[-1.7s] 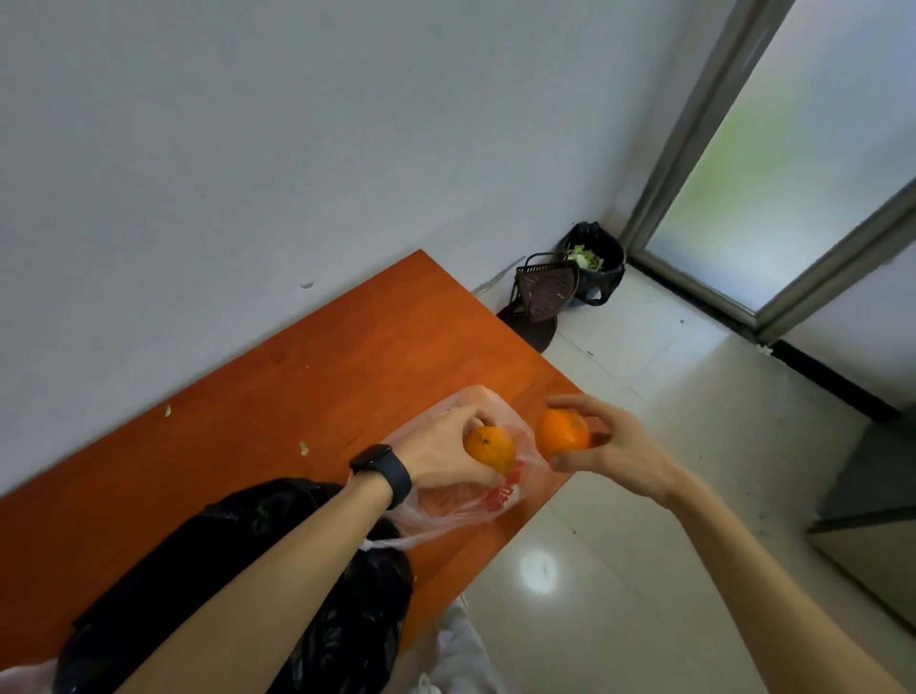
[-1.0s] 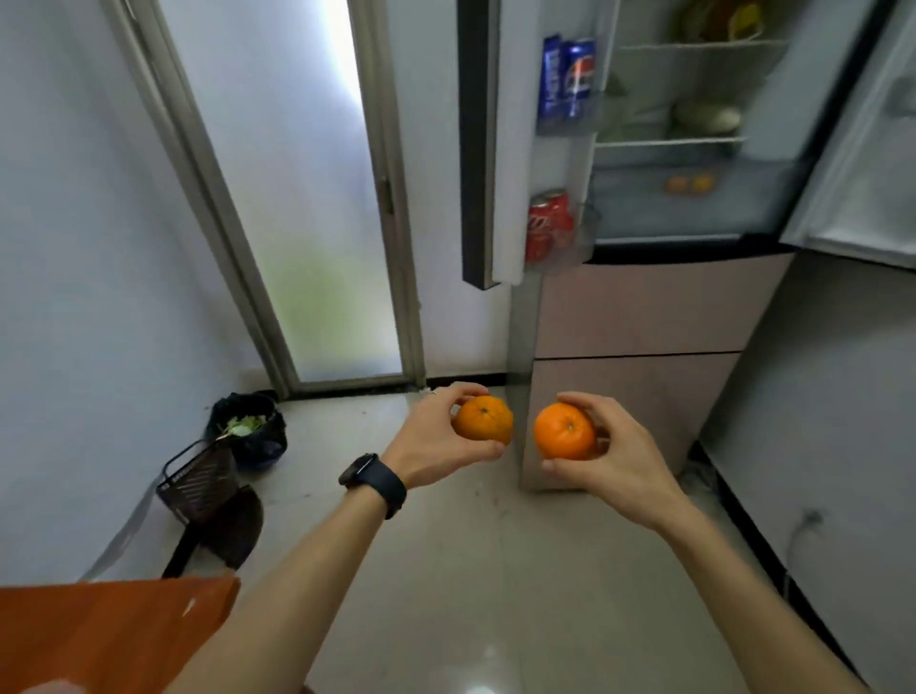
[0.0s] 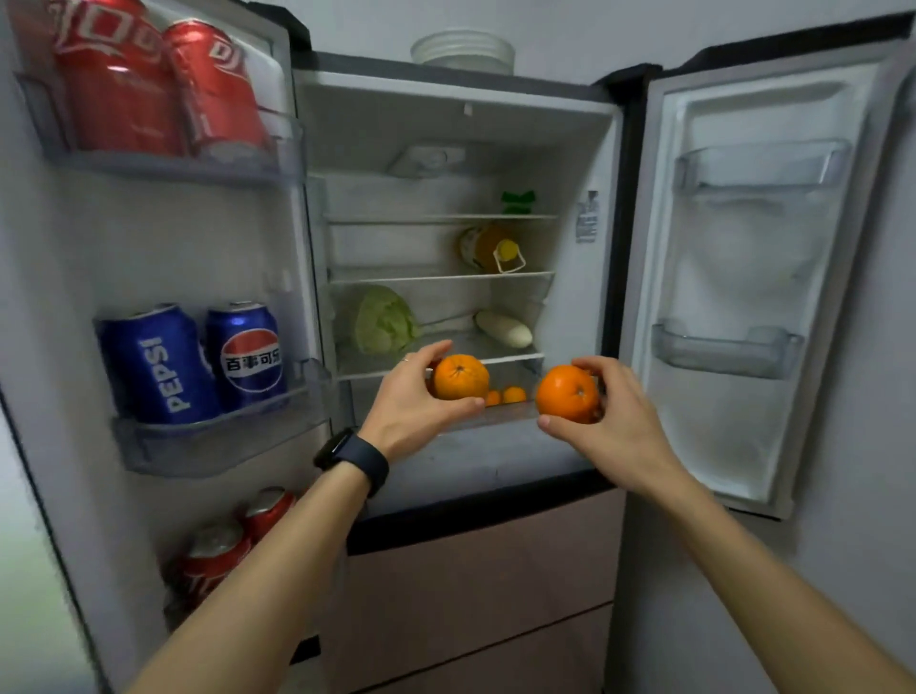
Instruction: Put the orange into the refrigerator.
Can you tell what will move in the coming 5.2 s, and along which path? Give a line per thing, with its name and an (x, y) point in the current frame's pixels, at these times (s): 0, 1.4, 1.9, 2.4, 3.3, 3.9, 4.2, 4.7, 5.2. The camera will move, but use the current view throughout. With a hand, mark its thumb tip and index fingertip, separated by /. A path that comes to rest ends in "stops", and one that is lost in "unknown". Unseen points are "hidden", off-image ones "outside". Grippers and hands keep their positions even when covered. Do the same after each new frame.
orange: (459, 378) (500, 400) (501, 401) hidden hidden hidden hidden hidden hidden
orange: (567, 395) (517, 418) (522, 408) stops
left hand: (484, 400)/(454, 341) (501, 412)/(497, 395) (493, 410)/(486, 394) (419, 403)/(410, 386) unknown
right hand: (539, 422)/(569, 362) (515, 400)/(511, 403) (526, 400)/(519, 393) (474, 379)/(464, 374) unknown

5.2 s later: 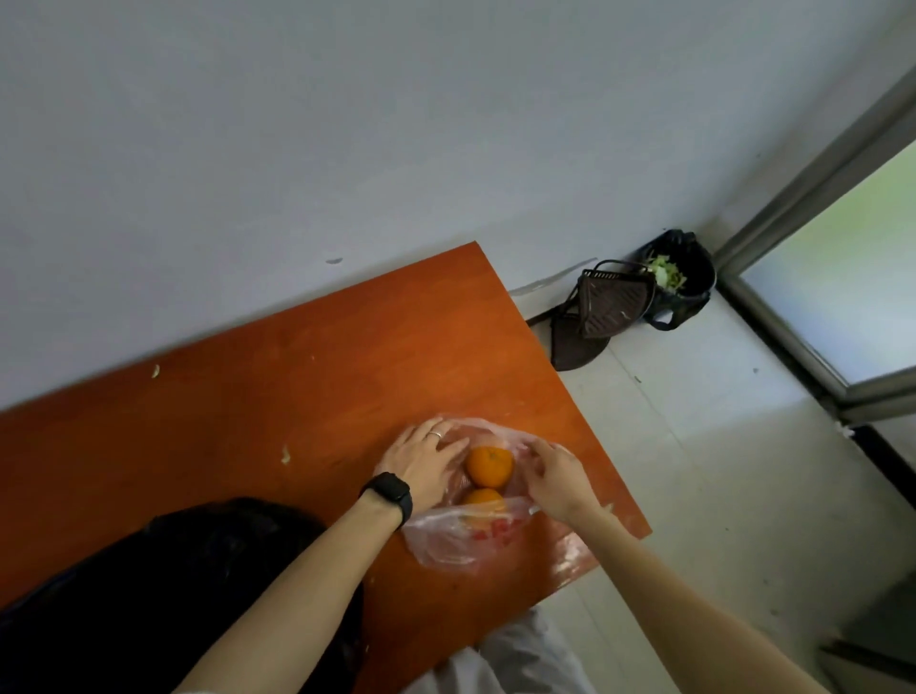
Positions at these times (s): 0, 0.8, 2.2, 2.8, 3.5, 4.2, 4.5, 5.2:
orange: (484, 507) (484, 507) (475, 492) outside hidden hidden hidden hidden
orange: (490, 465) (490, 465) (515, 459) outside hidden hidden hidden hidden
left hand: (448, 460)/(465, 429) (465, 544)/(475, 448) (488, 522)/(476, 461) outside unknown
right hand: (521, 454)/(520, 441) (509, 546)/(527, 450) (512, 497)/(515, 429) outside unknown

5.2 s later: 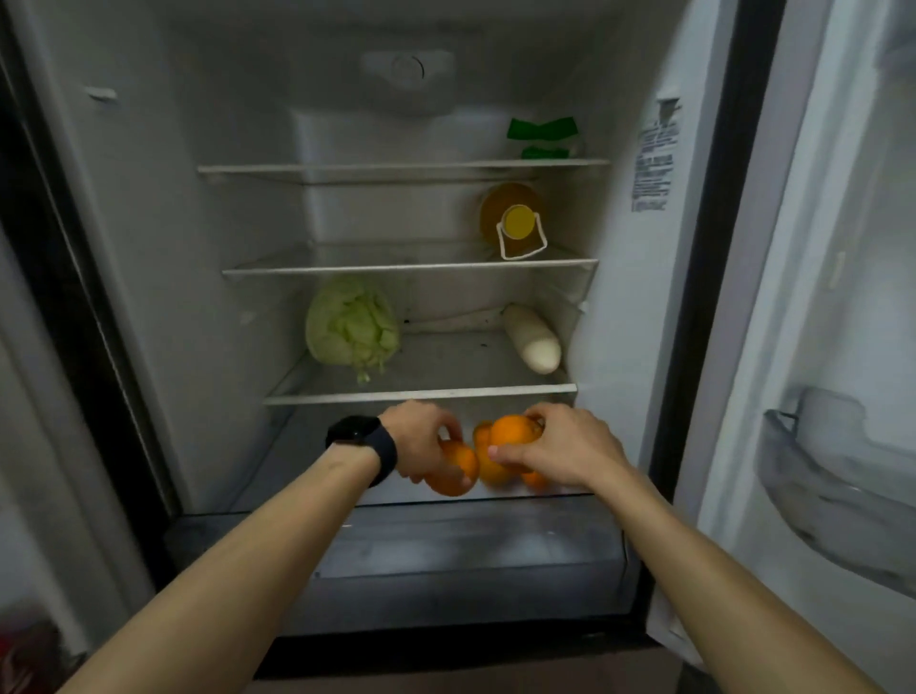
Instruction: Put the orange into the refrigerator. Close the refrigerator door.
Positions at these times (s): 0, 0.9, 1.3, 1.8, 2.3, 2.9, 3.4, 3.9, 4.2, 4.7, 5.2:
orange: (451, 468) (501, 510) (517, 500) (511, 499) (483, 423) stops
orange: (515, 439) (561, 524) (559, 509) (556, 507) (514, 423) stops
clear refrigerator drawer: (415, 537) (415, 537) (415, 537) (415, 537) (415, 537) (422, 527) (422, 466) (422, 439) (417, 442) (414, 486) (414, 486)
left hand: (466, 474)/(459, 439) (485, 519)/(501, 482) (505, 509)/(517, 474) (493, 505)/(515, 461) (412, 451)/(407, 427) (387, 498)/(389, 462) (400, 437)/(397, 402) (402, 417)/(398, 395) (402, 421)/(401, 390) (501, 615)/(506, 546) outside
right hand: (483, 449)/(520, 419) (543, 492)/(552, 482) (544, 504)/(556, 488) (536, 498)/(549, 477) (502, 476)/(508, 460) (474, 494)/(497, 451) (469, 425)/(490, 390) (474, 412)/(489, 391) (485, 421)/(491, 386) outside/(639, 678) outside

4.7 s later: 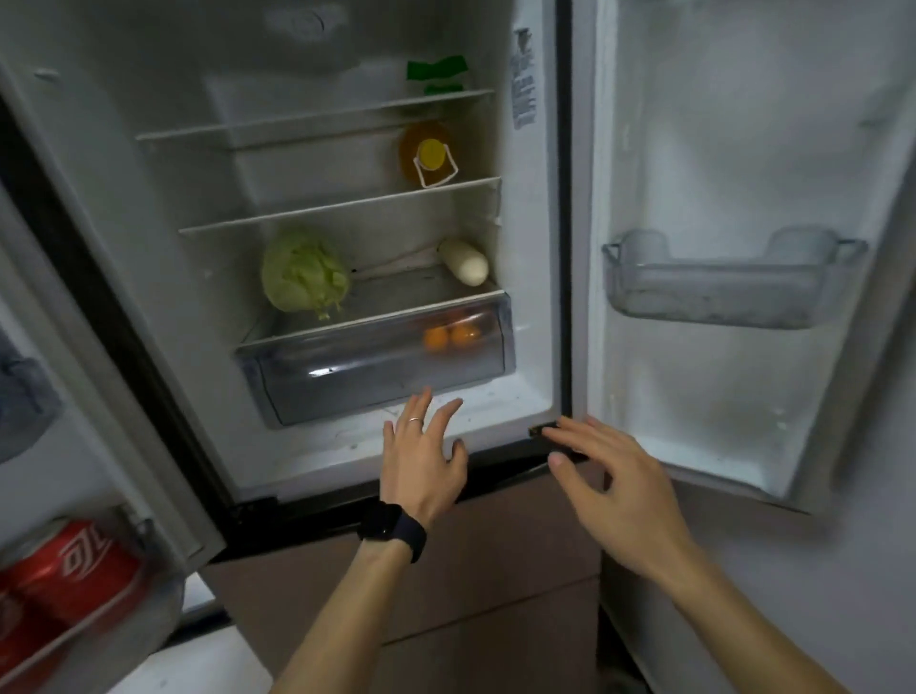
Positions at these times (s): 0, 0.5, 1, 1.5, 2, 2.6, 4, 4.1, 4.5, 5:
refrigerator door with empty racks: (737, 236) (737, 236) (795, 130) (849, 180) (590, 240) (510, 186) (136, 432) stops
refrigerator door with soda can racks: (79, 472) (79, 472) (79, 472) (79, 472) (79, 472) (79, 472) (79, 472) (79, 472) (79, 472) (45, 367)
left hand: (460, 439)/(456, 396) (759, 350)/(753, 251) (794, 330)/(772, 252) (605, 323)/(562, 291) (425, 295)/(395, 262) (431, 288)/(415, 210) (30, 681)/outside outside outside outside
right hand: (551, 457)/(541, 427) (884, 373)/outside (851, 346)/(906, 310) (746, 466)/(813, 384) (531, 450)/(619, 331) (420, 438)/(472, 341) (182, 594)/(170, 505) (38, 688)/(33, 576) outside outside

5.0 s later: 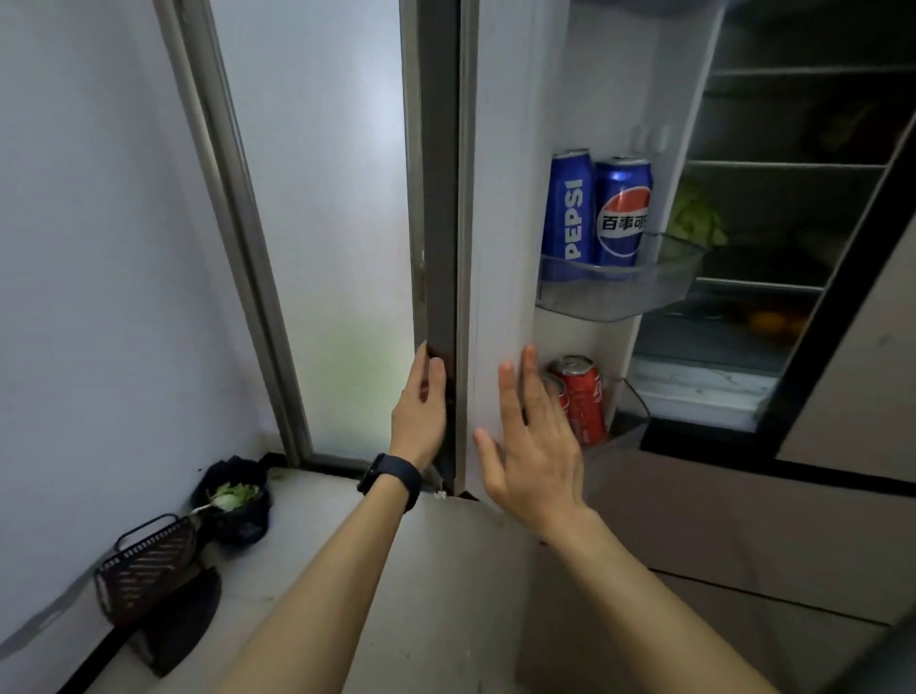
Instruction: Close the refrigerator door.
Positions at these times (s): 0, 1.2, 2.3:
refrigerator door with soda can racks: (551, 243) (767, 245) (717, 233)
left hand: (436, 359)/(425, 339) (910, 350)/outside (886, 299)/(886, 239)
right hand: (476, 431)/(514, 356) (763, 459)/(853, 406) (773, 414)/(872, 372)

